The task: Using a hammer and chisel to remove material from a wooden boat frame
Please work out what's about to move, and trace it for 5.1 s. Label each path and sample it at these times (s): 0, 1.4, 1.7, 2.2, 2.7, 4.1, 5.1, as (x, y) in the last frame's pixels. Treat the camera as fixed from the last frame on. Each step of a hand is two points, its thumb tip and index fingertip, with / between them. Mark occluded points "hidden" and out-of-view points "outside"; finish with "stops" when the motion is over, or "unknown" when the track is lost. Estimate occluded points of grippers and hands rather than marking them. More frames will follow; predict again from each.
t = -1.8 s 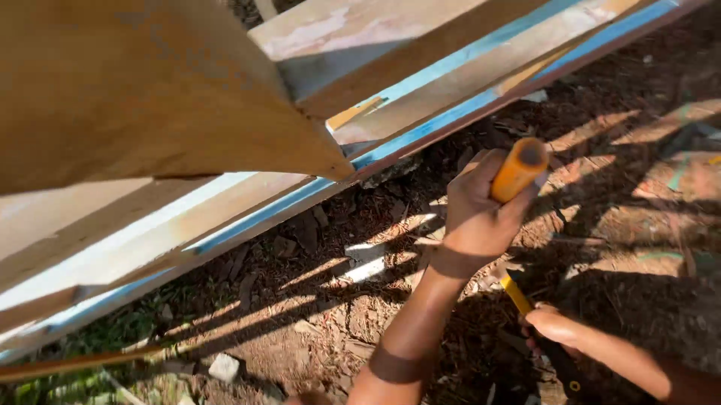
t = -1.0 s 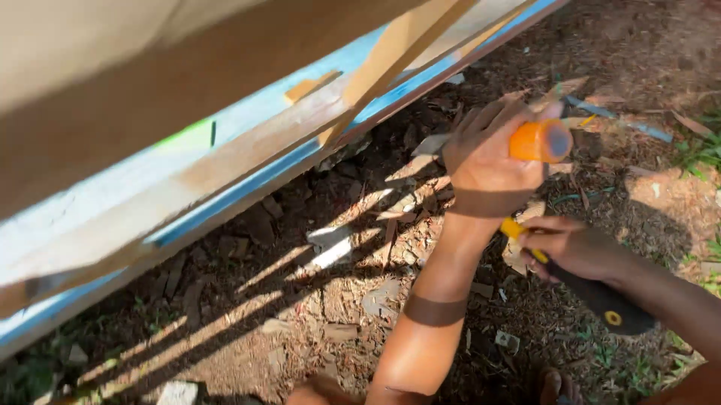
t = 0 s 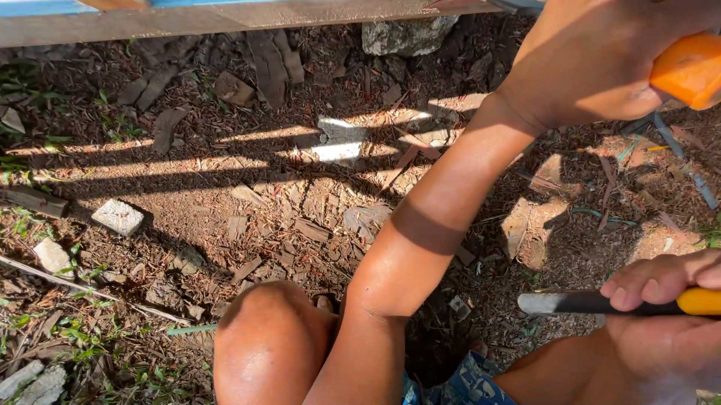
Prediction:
orange-handled chisel: (676, 70) (680, 86) (677, 79) (671, 60) (666, 31) (678, 74) (679, 55)
claw hammer with yellow and black handle: (689, 301) (621, 201) (617, 188) (631, 172) (662, 221) (685, 264) (652, 165)
left hand: (652, 69)/(700, 43) (658, 79)/(659, 57) (658, 78)/(674, 48) (680, 51)/(716, 20) (662, 39)/(676, 0) (715, 45)/(712, 33) outside/(683, 24)
right hand: outside/(701, 279) (671, 202)/(596, 208) (650, 199)/(584, 212) (645, 184)/(580, 209) (716, 232)/(630, 212) outside/(680, 251) (673, 191)/(617, 186)

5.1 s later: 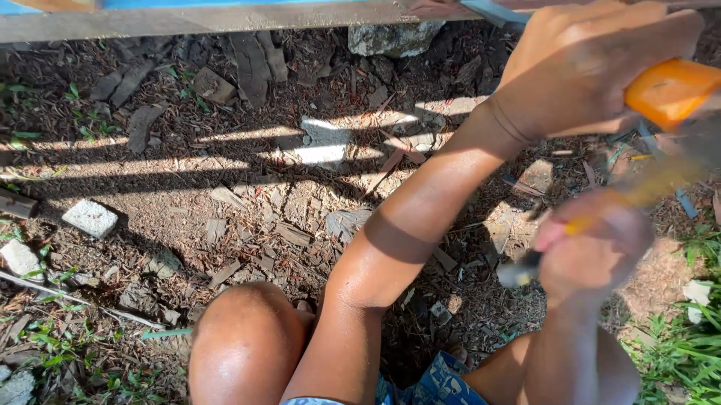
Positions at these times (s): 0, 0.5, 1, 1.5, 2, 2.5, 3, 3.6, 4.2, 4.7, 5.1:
orange-handled chisel: (656, 91) (636, 95) (627, 68) (613, 40) (565, 144) (657, 101) (647, 91) (641, 105) (529, 65) (663, 75) (661, 37)
claw hammer with yellow and black handle: (625, 200) (684, 284) (686, 289) (607, 167) (616, 175) outside (670, 254) (665, 253) (647, 199) (675, 285) (625, 182)
left hand: (698, 88)/(661, 60) (629, 85)/(639, 68) (638, 71)/(658, 27) (653, 34)/(612, 38) (598, 117)/(564, 100) (693, 83)/(672, 82) (649, 85)/(662, 69) (677, 85)/(651, 81) (662, 113)/(659, 94) (643, 73)/(671, 37) (678, 64)/(653, 32)
right hand: (643, 232)/(591, 216) outside/(648, 262) outside/(644, 274) (577, 193)/(564, 229) (605, 196)/(558, 241) outside/(707, 283) (693, 241)/(622, 246) (647, 246)/(607, 243) (640, 215)/(585, 253) outside/(639, 275) (621, 197)/(568, 230)

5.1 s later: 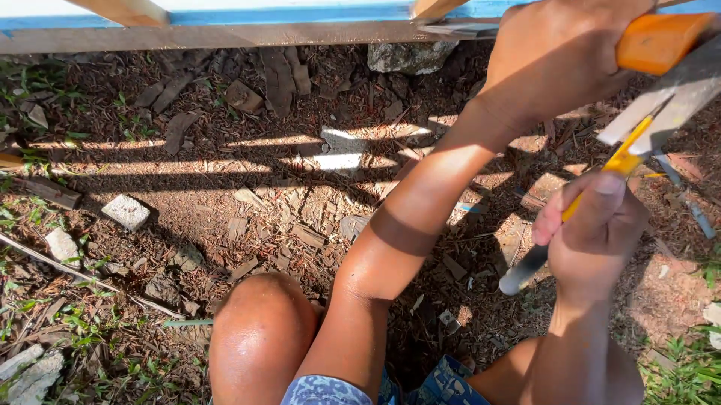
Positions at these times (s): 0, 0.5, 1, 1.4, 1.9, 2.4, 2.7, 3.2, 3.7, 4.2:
orange-handled chisel: (644, 44) (635, 34) (606, 93) (618, 81) (506, 77) (597, 181) (547, 187) (519, 184) (446, 94) (499, 186)
claw hammer with yellow and black handle: (614, 171) (635, 149) (630, 185) (718, 301) (633, 189) (717, 257) (709, 251) (661, 243) (474, 217) (521, 245)
left hand: (661, 68)/(636, 40) (626, 61)/(625, 29) (625, 107)/(598, 97) (622, 89)/(645, 52) (609, 136)/(599, 124) (592, 174)/(599, 181) (541, 185)/(563, 187) (514, 178)/(537, 183) (461, 196)/(480, 174) (514, 178)/(512, 172)
right hand: (610, 183)/(564, 217) (651, 163)/(580, 208) (640, 197)/(578, 245) outside/(705, 292) (632, 202)/(571, 244) (705, 256)/(642, 283) (696, 253)/(637, 296) (671, 255)/(599, 278) (470, 230)/(477, 247) (524, 263)/(509, 272)

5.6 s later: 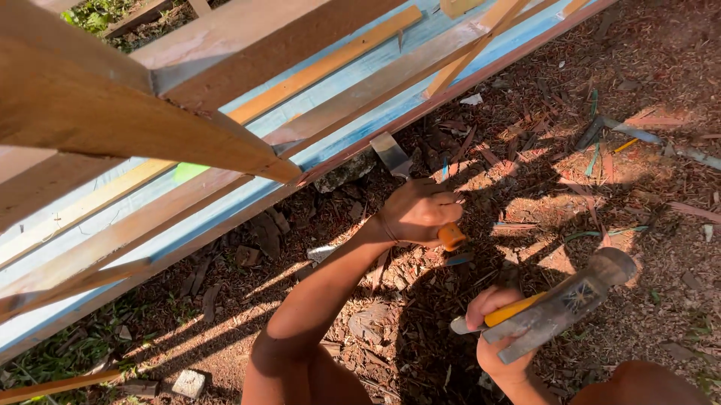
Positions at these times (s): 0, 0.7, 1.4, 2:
orange-handled chisel: (448, 234) (492, 240) (373, 178) (387, 198)
claw hammer with yellow and black handle: (520, 309) (550, 274) (602, 268) (522, 280)
left hand: (456, 219)/(445, 220) (475, 241)/(493, 232) (365, 184)/(371, 177) (388, 220)/(395, 187)
right hand: (515, 314)/(480, 321) (568, 269)/(519, 295) (610, 238)/(588, 274) (511, 249)/(529, 262)

